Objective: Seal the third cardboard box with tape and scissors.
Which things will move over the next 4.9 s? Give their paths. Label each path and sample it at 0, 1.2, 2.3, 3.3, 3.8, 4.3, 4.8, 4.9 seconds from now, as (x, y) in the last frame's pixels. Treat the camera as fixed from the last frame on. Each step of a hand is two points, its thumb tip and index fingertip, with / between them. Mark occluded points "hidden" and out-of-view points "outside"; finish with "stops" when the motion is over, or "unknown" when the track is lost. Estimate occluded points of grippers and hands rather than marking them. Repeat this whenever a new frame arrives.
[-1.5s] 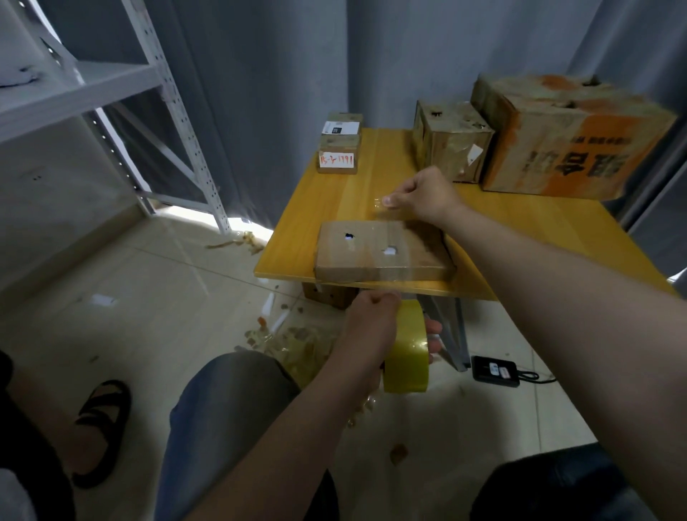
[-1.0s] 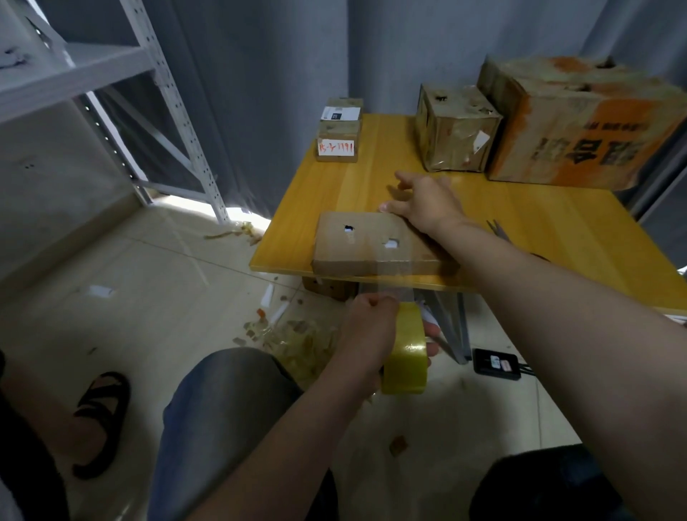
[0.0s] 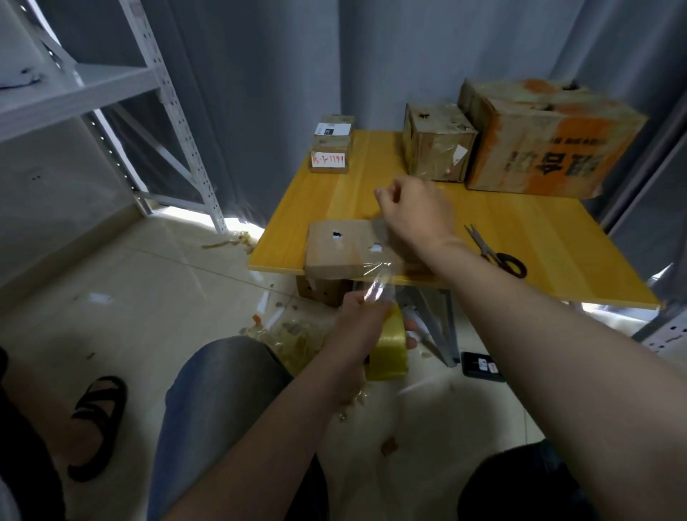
flat cardboard box with two holes: (360, 248) (374, 247) (373, 203) (383, 131) (383, 105) (382, 87) (390, 90) (392, 89)
yellowish packing tape roll: (386, 342) (393, 336) (392, 228) (411, 155) (410, 161) (405, 189) stops
left hand: (392, 303)/(381, 299) (325, 276)/(337, 239) (351, 185)/(336, 180) (359, 105)/(347, 111) (354, 81)/(343, 86) (360, 77)/(343, 84) (359, 66)/(345, 77) (358, 65)/(347, 77)
right hand: (377, 188)/(386, 207) (386, 298)/(382, 313) (401, 197)/(388, 214) (420, 118)/(405, 146) (410, 136)/(397, 158) (413, 145)/(399, 181) stops

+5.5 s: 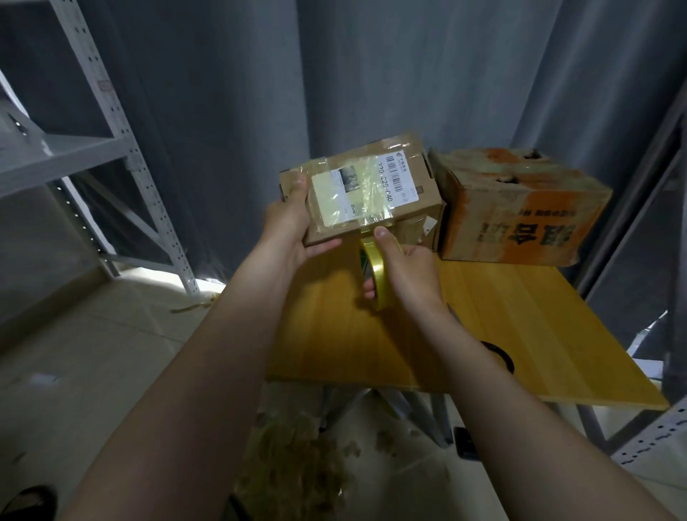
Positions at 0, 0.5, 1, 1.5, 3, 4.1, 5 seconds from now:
flat cardboard box with two holes: (362, 190) (374, 200) (382, 211) (368, 205) (354, 210) (368, 180) (376, 190)
yellowish packing tape roll: (375, 273) (383, 257) (390, 258) (384, 243) (367, 261) (371, 273) (388, 266)
left hand: (306, 177)/(320, 198) (322, 202)/(322, 208) (353, 213)/(339, 202) (325, 197)/(328, 205) (310, 191)/(299, 209) (318, 147)/(316, 164) (316, 157)/(335, 196)
right hand: (379, 229)/(369, 262) (387, 217)/(376, 250) (399, 210)/(385, 243) (387, 214)/(375, 230) (368, 239)/(361, 260) (368, 241)/(363, 262) (388, 232)/(379, 257)

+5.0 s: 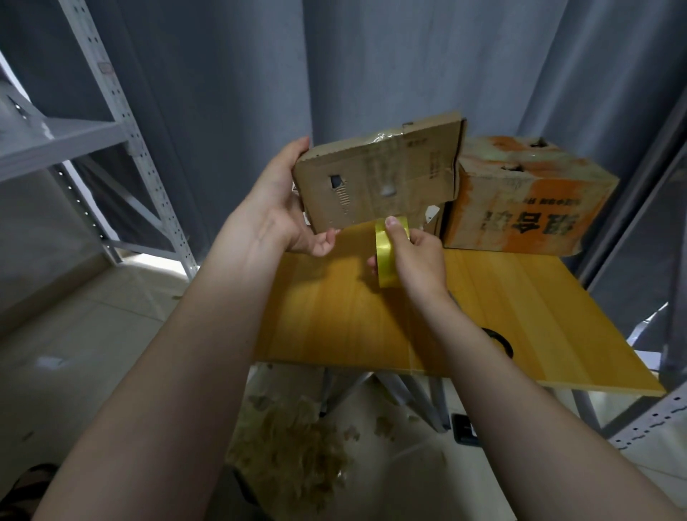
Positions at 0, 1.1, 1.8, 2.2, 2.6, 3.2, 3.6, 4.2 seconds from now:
flat cardboard box with two holes: (380, 175) (339, 180) (343, 208) (353, 344) (355, 374) (355, 409) stops
yellowish packing tape roll: (391, 252) (364, 247) (367, 318) (370, 443) (355, 463) (353, 451) (360, 454) (360, 456)
black-handled scissors: (495, 339) (495, 339) (495, 339) (495, 339) (495, 339) (495, 339) (470, 335) (368, 316)
left hand: (319, 140)/(339, 181) (304, 188)/(294, 205) (306, 203)/(300, 217) (307, 299)/(312, 302) (315, 315)/(316, 314) (359, 397)/(361, 390) (367, 399)/(363, 395) (366, 400)/(368, 398)
right hand: (391, 218)/(381, 244) (362, 224)/(352, 245) (361, 266)/(352, 298) (358, 391)/(352, 399) (348, 419)/(343, 423) (371, 402)/(361, 426) (467, 346)/(497, 354) (368, 354)/(373, 350)

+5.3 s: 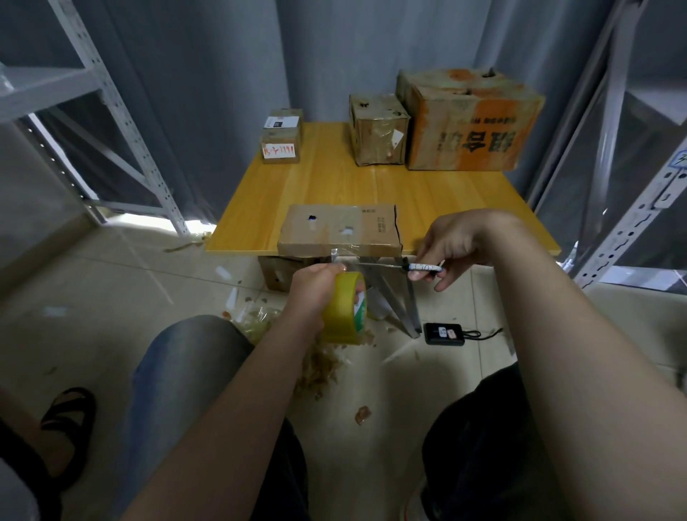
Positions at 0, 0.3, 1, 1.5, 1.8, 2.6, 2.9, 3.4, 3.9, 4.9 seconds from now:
flat cardboard box with two holes: (339, 231) (339, 231) (339, 231) (339, 231) (339, 231) (339, 231) (339, 231) (323, 231) (326, 229) (295, 218)
yellowish packing tape roll: (345, 307) (345, 308) (347, 307) (346, 305) (358, 309) (359, 323) (360, 331) (343, 336) (345, 334) (340, 259)
black-handled scissors: (399, 265) (387, 264) (383, 264) (380, 262) (367, 263) (400, 196) (433, 225) (441, 227) stops
left hand: (344, 262)/(344, 266) (344, 265)/(342, 268) (344, 266)/(346, 271) (340, 264)/(342, 269) (366, 271)/(365, 275) (364, 284)/(366, 290) (370, 288)/(368, 299) (355, 303)/(355, 307) (353, 294)/(354, 302) (313, 211)/(294, 197)
right hand: (412, 281)/(418, 278) (398, 277)/(405, 277) (397, 277)/(403, 275) (394, 276)/(399, 272) (376, 278)/(386, 275) (399, 202)/(408, 206) (433, 225)/(448, 235) (302, 210)/(312, 222) (289, 236)/(314, 224) (328, 199)/(331, 206)

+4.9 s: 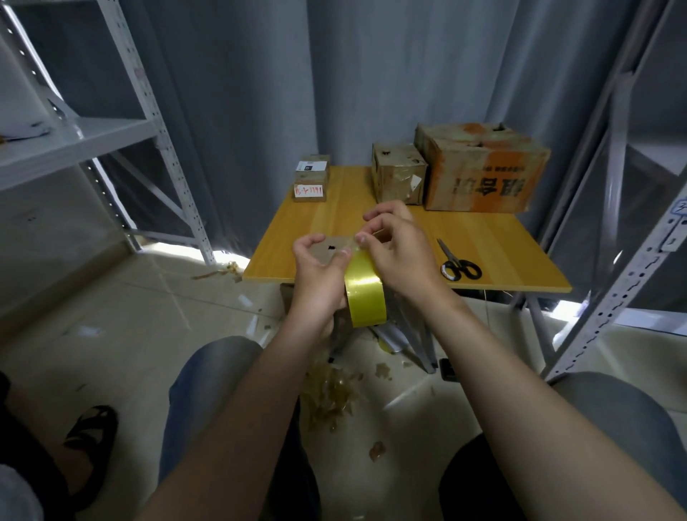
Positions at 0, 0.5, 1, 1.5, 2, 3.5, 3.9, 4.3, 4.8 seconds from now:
flat cardboard box with two holes: (335, 248) (335, 248) (335, 248) (367, 251) (355, 218) (380, 172) (385, 163) (398, 162) (398, 177)
yellowish packing tape roll: (365, 288) (371, 290) (395, 235) (446, 211) (465, 222) stops
left hand: (344, 245)/(328, 232) (352, 250)/(358, 248) (385, 201)/(374, 199) (370, 270)/(377, 227) (364, 246)/(346, 218) (384, 203)/(371, 183) (379, 189)/(378, 177) (401, 208)/(408, 176) (391, 214)/(396, 194)
right hand: (358, 235)/(360, 240) (365, 236)/(367, 240) (390, 209)/(429, 178) (454, 220)/(458, 186) (421, 173)/(419, 183) (417, 152)/(405, 160) (411, 140)/(403, 160) (426, 142)/(421, 157) (424, 148)/(423, 166)

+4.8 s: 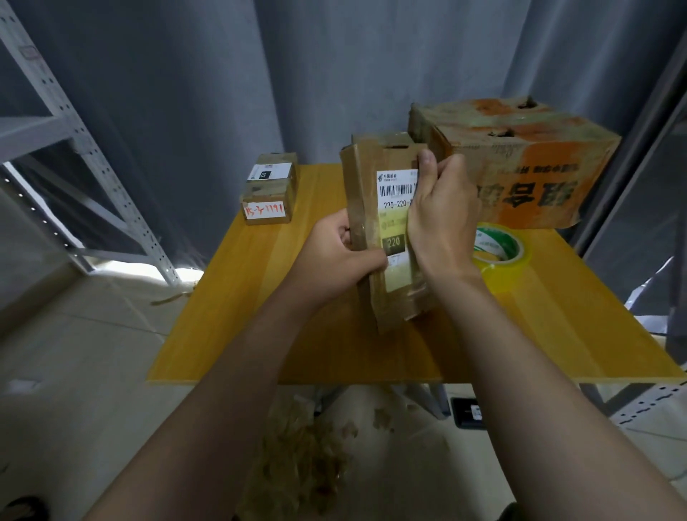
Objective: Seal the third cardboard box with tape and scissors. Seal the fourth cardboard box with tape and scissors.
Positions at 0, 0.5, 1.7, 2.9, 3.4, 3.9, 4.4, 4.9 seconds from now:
flat cardboard box with two holes: (389, 234) (382, 236) (374, 212) (389, 228) (377, 229) (349, 227) (322, 281) (337, 302)
left hand: (381, 262)/(387, 231) (362, 255)/(369, 230) (408, 264)/(330, 182) (392, 276)/(395, 217) (359, 231)/(362, 213) (331, 220)/(330, 206) (272, 228)/(237, 194) (367, 335)/(343, 241)
right hand: (429, 149)/(429, 177) (452, 151)/(431, 181) (435, 147)/(396, 203) (418, 156)/(432, 166) (455, 148)/(417, 198) (388, 172)/(387, 190) (358, 250)/(345, 244) (429, 253)/(414, 214)

